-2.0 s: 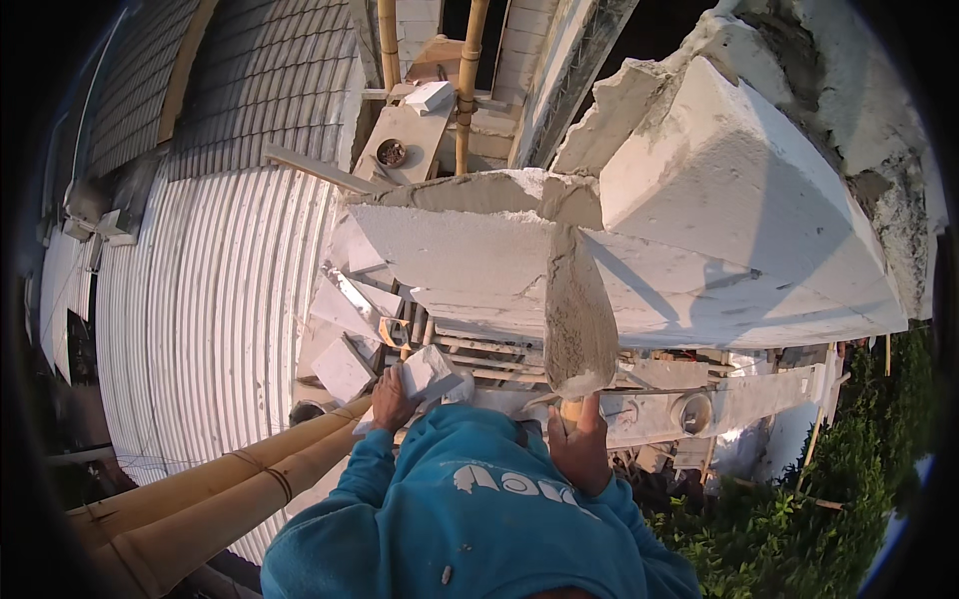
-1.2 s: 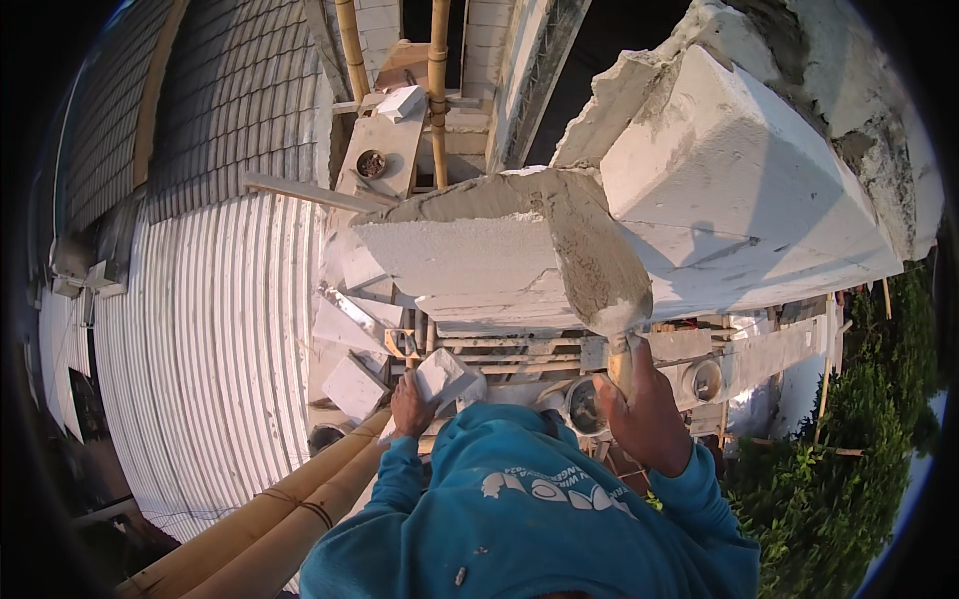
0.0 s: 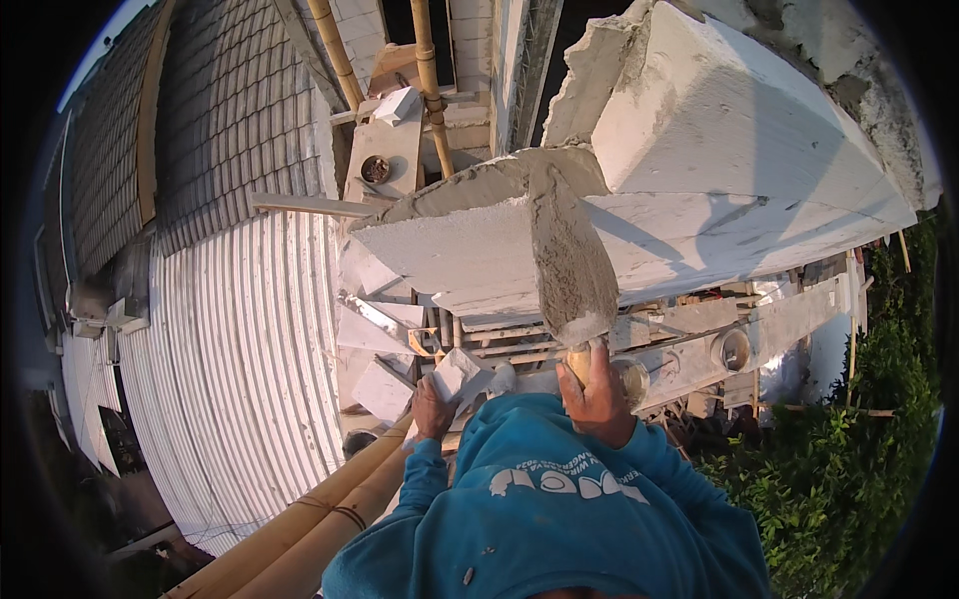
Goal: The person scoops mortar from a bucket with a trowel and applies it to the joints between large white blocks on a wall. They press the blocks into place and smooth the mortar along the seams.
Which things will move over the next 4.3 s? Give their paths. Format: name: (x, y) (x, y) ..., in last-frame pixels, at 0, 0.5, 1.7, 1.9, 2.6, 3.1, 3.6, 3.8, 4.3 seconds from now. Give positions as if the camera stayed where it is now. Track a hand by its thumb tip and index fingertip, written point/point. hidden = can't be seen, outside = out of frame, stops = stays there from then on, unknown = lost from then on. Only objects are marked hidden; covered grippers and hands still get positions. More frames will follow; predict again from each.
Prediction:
mortar trowel with wooden handle: (575, 282) (485, 305) (616, 383) (628, 396) (636, 398) (613, 401) (615, 404) (613, 393) (617, 411)
white wedge-shaped block: (460, 377) (452, 375) (504, 350) (532, 354) (545, 357) (536, 357) stops
left hand: (460, 399)/(431, 376) (453, 397)/(424, 374) (486, 377)/(473, 336) (507, 373)/(504, 329) (535, 376)/(533, 335) (532, 372)/(523, 331) stops
right hand: (561, 369)/(576, 336) (509, 368)/(518, 336) (608, 424)/(623, 414) (608, 431)/(623, 427) (630, 419)/(630, 421) (611, 419)/(611, 421) (611, 422)/(614, 420) (606, 399)/(602, 405) (609, 416)/(609, 423)

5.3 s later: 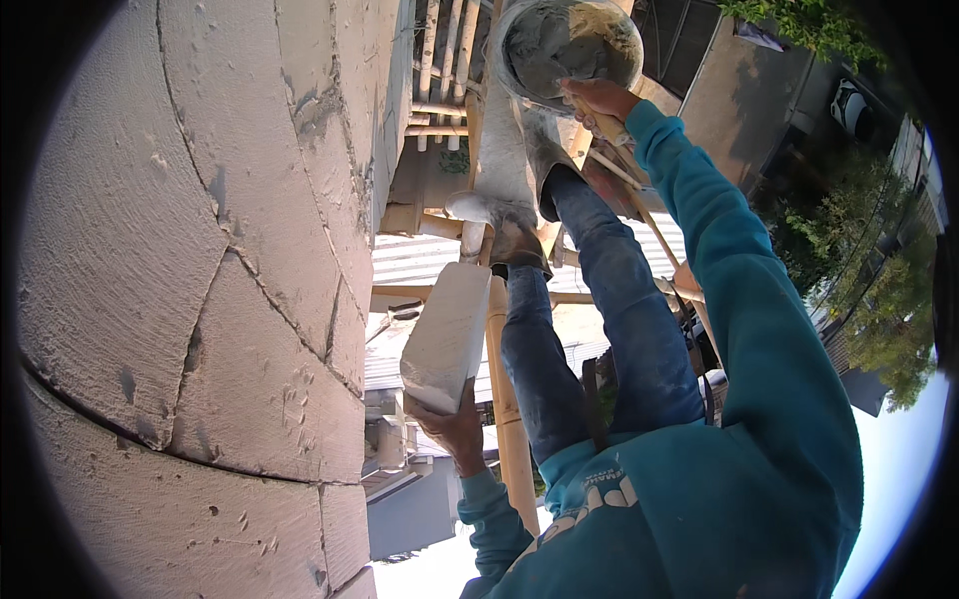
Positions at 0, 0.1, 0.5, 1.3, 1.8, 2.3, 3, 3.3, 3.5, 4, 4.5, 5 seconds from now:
mortar trowel with wooden handle: (581, 75) (562, 68) (584, 91) (616, 65) (576, 55) (582, 50) (563, 86) (632, 67) (582, 60) (563, 80) (608, 102) (594, 169)
white wedge-shaped block: (448, 335) (450, 339) (447, 327) (446, 323) (450, 320) (441, 317) (440, 313) (438, 317) (436, 313) (435, 283) (480, 178) (499, 161)
left hand: (468, 384)/(407, 387) (473, 385)/(407, 389) (473, 375)/(409, 380) (471, 371)/(405, 374) (474, 369)/(408, 369) (469, 366)/(404, 371) (466, 366)/(399, 367) (464, 366)/(397, 369) (461, 364)/(394, 368) (456, 333)/(386, 333) (480, 234)/(414, 209) (498, 214)/(433, 185)
right hand: (563, 84)/(570, 105) (567, 63)/(565, 89) (596, 109)/(614, 126) (632, 99)/(640, 88) (591, 65)/(590, 94) (594, 53)/(608, 83) (578, 95)/(591, 119) (652, 93)/(666, 90) (601, 90)/(604, 87) (581, 113)/(591, 97) (651, 169)/(659, 140) (636, 250)/(652, 223)

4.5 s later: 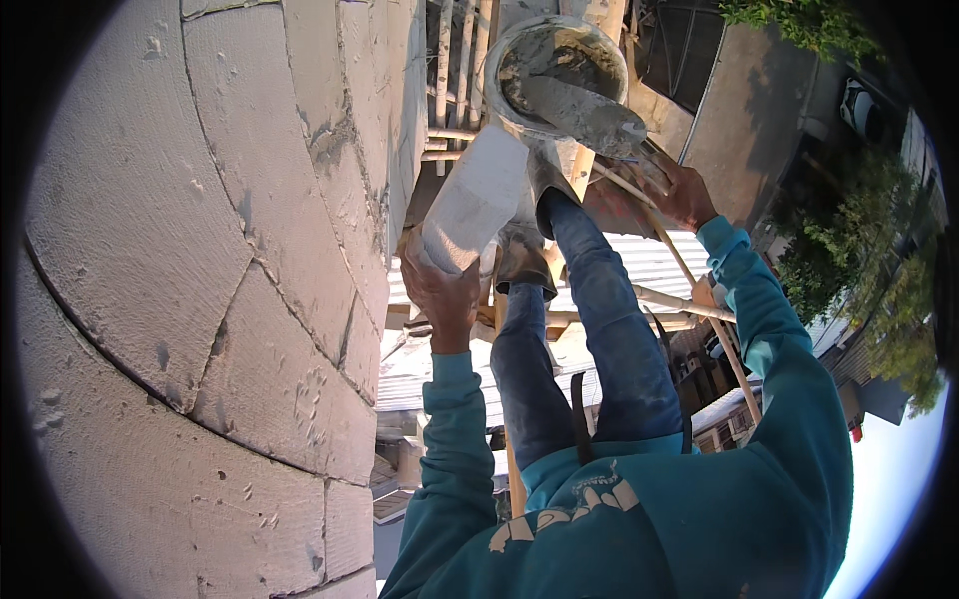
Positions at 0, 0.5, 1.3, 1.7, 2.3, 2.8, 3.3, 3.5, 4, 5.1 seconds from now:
mortar trowel with wooden handle: (596, 123) (579, 186) (601, 192) (616, 143) (671, 163) (623, 135) (603, 91) (584, 71) (582, 105) (680, 200)
white wedge-shaped block: (475, 199) (487, 183) (538, 138) (540, 160) (533, 171) (537, 190) (491, 217) (447, 260) (425, 314) (418, 455)
left hand: (476, 250)/(415, 228) (489, 231)/(428, 206) (549, 192)/(464, 151) (516, 208)/(471, 163) (508, 226)/(466, 188) (514, 243)/(473, 200) (481, 282)/(408, 262) (455, 320)/(383, 311) (442, 361)/(376, 365) (457, 464)/(388, 470)
right hand: (640, 184)/(648, 156) (622, 262)/(636, 235) (612, 246)/(633, 233) (651, 205)/(662, 178) (698, 269)/(704, 238) (688, 155)/(672, 178) (615, 116)/(621, 112) (591, 104)/(595, 97) (620, 154)/(627, 127) (693, 280)/(704, 248)

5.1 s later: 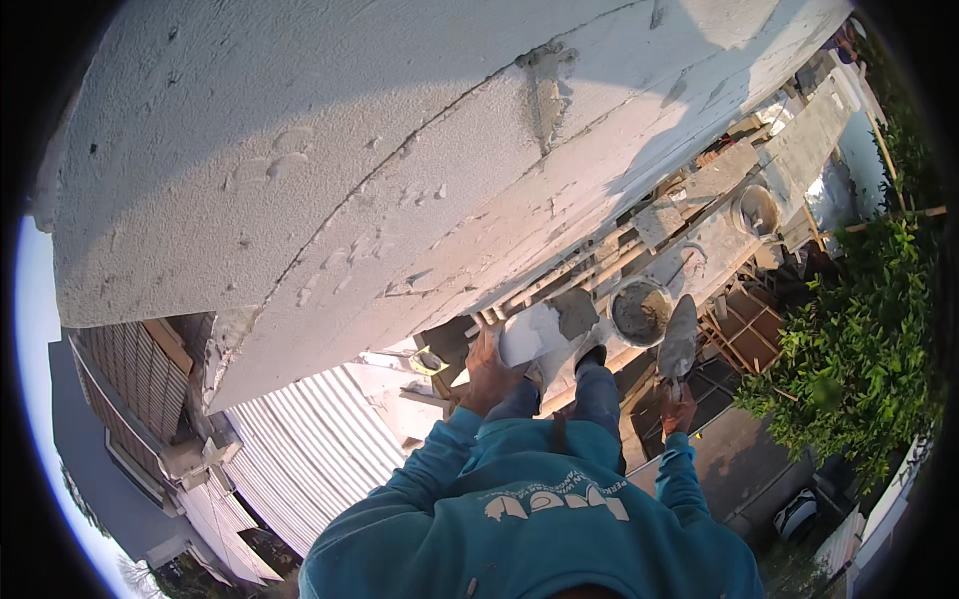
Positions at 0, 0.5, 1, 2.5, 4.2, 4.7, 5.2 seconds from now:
mortar trowel with wooden handle: (677, 347) (509, 292) (274, 252) (232, 200) (384, 338) (473, 354) (220, 178)
white wedge-shaped block: (542, 326) (465, 378) (448, 389) (445, 380) (419, 394) stops
left hand: (534, 360)/(502, 323) (479, 394)/(439, 375) (468, 404)/(425, 391) (464, 401)/(423, 380) (436, 422)/(390, 405) (430, 426)/(383, 404) (435, 421)/(391, 400)
right hand: (664, 387)/(673, 381) (543, 376)/(554, 362) (333, 343)/(359, 336) (305, 284)/(358, 301) (441, 431)/(475, 410) (524, 439)/(527, 401) (397, 354)/(126, 282)

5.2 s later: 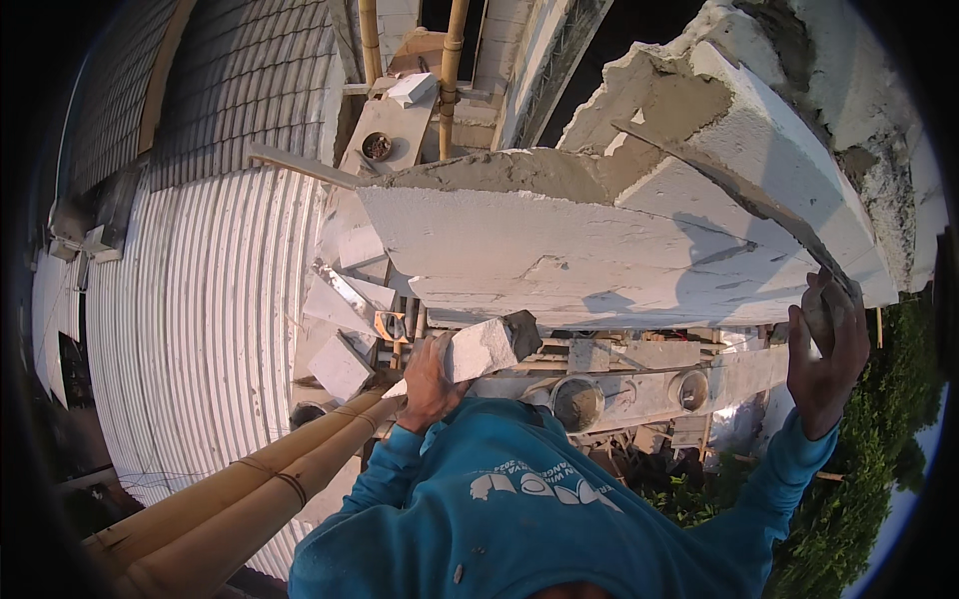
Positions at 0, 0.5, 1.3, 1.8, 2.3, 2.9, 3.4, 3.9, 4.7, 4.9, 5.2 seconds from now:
mortar trowel with wooden handle: (764, 210) (688, 76) (641, 341) (626, 384) (611, 433) (583, 420) (565, 420) (600, 428) (603, 434) (608, 458) (618, 431)
white wedge-shaped block: (482, 349) (482, 351) (501, 340) (503, 325) (558, 372) (528, 378) (543, 379) (583, 378) (613, 382) (610, 378) (607, 376)
left hand: (476, 374)/(453, 331) (476, 378)/(452, 337) (483, 371)/(458, 323) (469, 364)/(444, 302) (525, 387)/(558, 355) (510, 380)/(533, 352) (527, 380)/(550, 358) (563, 386)/(589, 375) (592, 400)/(619, 387) (588, 395)/(616, 385) (581, 386)/(616, 384)
right hand: (803, 318)/(829, 285) (759, 5)/outside (617, 403)/(624, 395) (615, 414)/(627, 408) (596, 464)/(613, 457) (575, 436)/(573, 438) (566, 441)/(568, 442) (601, 460)/(609, 452) (593, 455)/(608, 455) (601, 477)/(614, 474) (613, 464)/(625, 458)

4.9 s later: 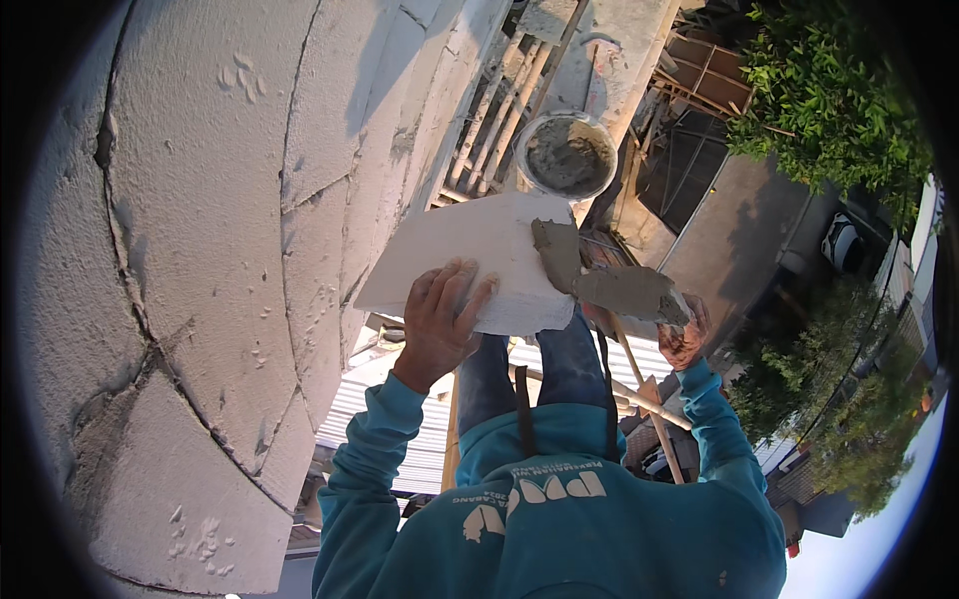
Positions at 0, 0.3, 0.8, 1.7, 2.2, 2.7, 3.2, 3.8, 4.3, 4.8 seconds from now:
mortar trowel with wooden handle: (635, 294) (608, 240) (593, 221) (605, 320) (605, 191) (578, 180) hidden hidden hidden hidden
white wedge-shaped block: (479, 259) (473, 261) (475, 262) (469, 244) (454, 271) (393, 413) outside outside outside outside
left hand: (486, 323)/(489, 278) (469, 321)/(487, 274) (491, 319)/(478, 276) (472, 301)/(470, 257) (452, 318)/(435, 285) (424, 441)/(379, 417) outside outside outside outside
right hand: (658, 311)/(670, 296) (656, 281)/(664, 261) (633, 261)/(639, 246) (671, 364)/(654, 374) (616, 223)/(624, 221) (601, 215)/(599, 201) (491, 185)/(485, 174) (490, 186)/(482, 176) (508, 210)/(505, 209) (482, 240)/(476, 224)

